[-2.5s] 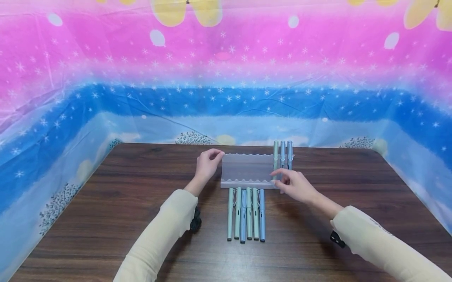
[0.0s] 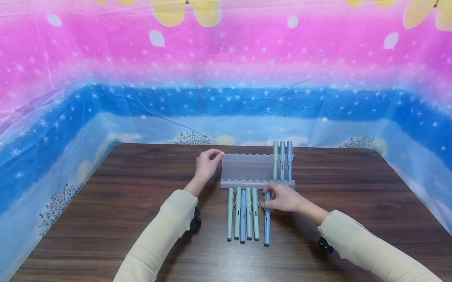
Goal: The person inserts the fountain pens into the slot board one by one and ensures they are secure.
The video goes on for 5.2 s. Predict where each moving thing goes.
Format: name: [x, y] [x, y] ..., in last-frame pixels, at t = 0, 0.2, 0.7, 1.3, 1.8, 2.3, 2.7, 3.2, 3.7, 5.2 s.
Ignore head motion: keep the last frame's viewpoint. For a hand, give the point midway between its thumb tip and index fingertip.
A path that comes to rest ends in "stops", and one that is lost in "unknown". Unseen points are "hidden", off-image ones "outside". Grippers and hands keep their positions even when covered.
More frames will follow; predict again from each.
blue fountain pen: [268, 219] [268, 219] [270, 219] [269, 213] [271, 209] [275, 198] [277, 188] [276, 180] [275, 173] [272, 158]
right hand: [257, 196] [259, 195] [259, 193] [259, 187] [261, 181] [264, 172] [267, 163] [266, 157] [266, 150] [267, 141]

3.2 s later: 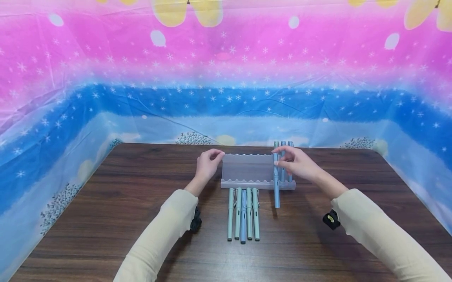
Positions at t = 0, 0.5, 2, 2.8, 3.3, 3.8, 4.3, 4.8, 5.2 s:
blue fountain pen: [277, 180] [276, 173] [273, 159] [271, 162] stops
right hand: [267, 157] [267, 151] [268, 141] [265, 147] stops

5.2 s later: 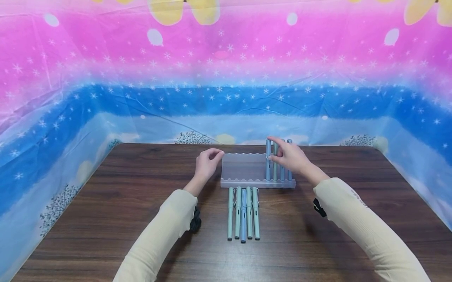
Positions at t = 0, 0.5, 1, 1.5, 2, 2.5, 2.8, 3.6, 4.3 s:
mint green fountain pen: [256, 213] [256, 213] [256, 213] [256, 213] [256, 213] [256, 213] [256, 213] [259, 216] [268, 218]
right hand: [261, 147] [262, 145] [263, 153] [260, 167] [257, 180] [255, 188] [253, 190] [251, 192] [251, 195]

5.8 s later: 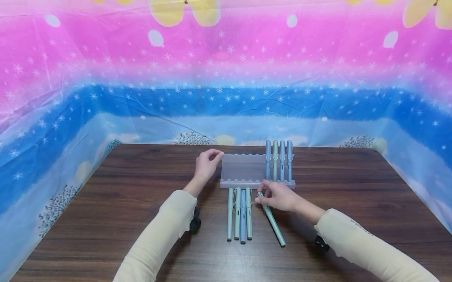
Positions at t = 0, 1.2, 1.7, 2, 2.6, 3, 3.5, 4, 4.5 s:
mint green fountain pen: [271, 219] [270, 192] [268, 178] [267, 171] [267, 160] [266, 159] [264, 162] stops
right hand: [252, 193] [256, 167] [259, 155] [259, 150] [261, 141] [261, 141] [259, 145] [258, 146] [255, 147]

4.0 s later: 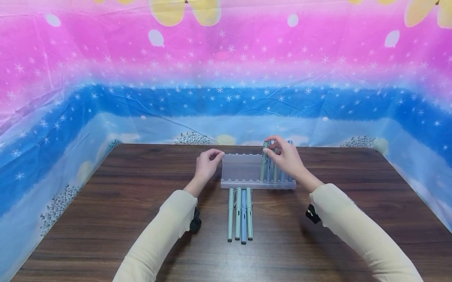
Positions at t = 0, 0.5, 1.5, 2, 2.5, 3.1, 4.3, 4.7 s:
right hand: [258, 146] [256, 147] [256, 147] [256, 146] [255, 151] [253, 173] [244, 191] [243, 192]

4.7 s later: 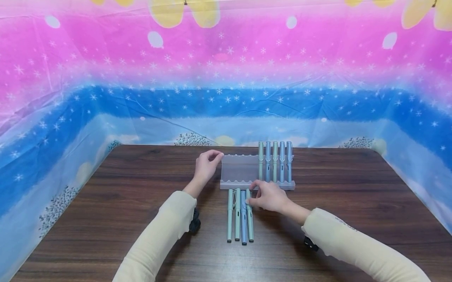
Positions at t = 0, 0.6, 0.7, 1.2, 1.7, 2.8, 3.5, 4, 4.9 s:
mint green fountain pen: [250, 215] [260, 217] [261, 217] [264, 218] [267, 215] [264, 201] [262, 187] [264, 174] [258, 159]
right hand: [243, 193] [246, 196] [246, 196] [246, 197] [246, 196] [248, 185] [251, 165] [253, 154] [250, 140]

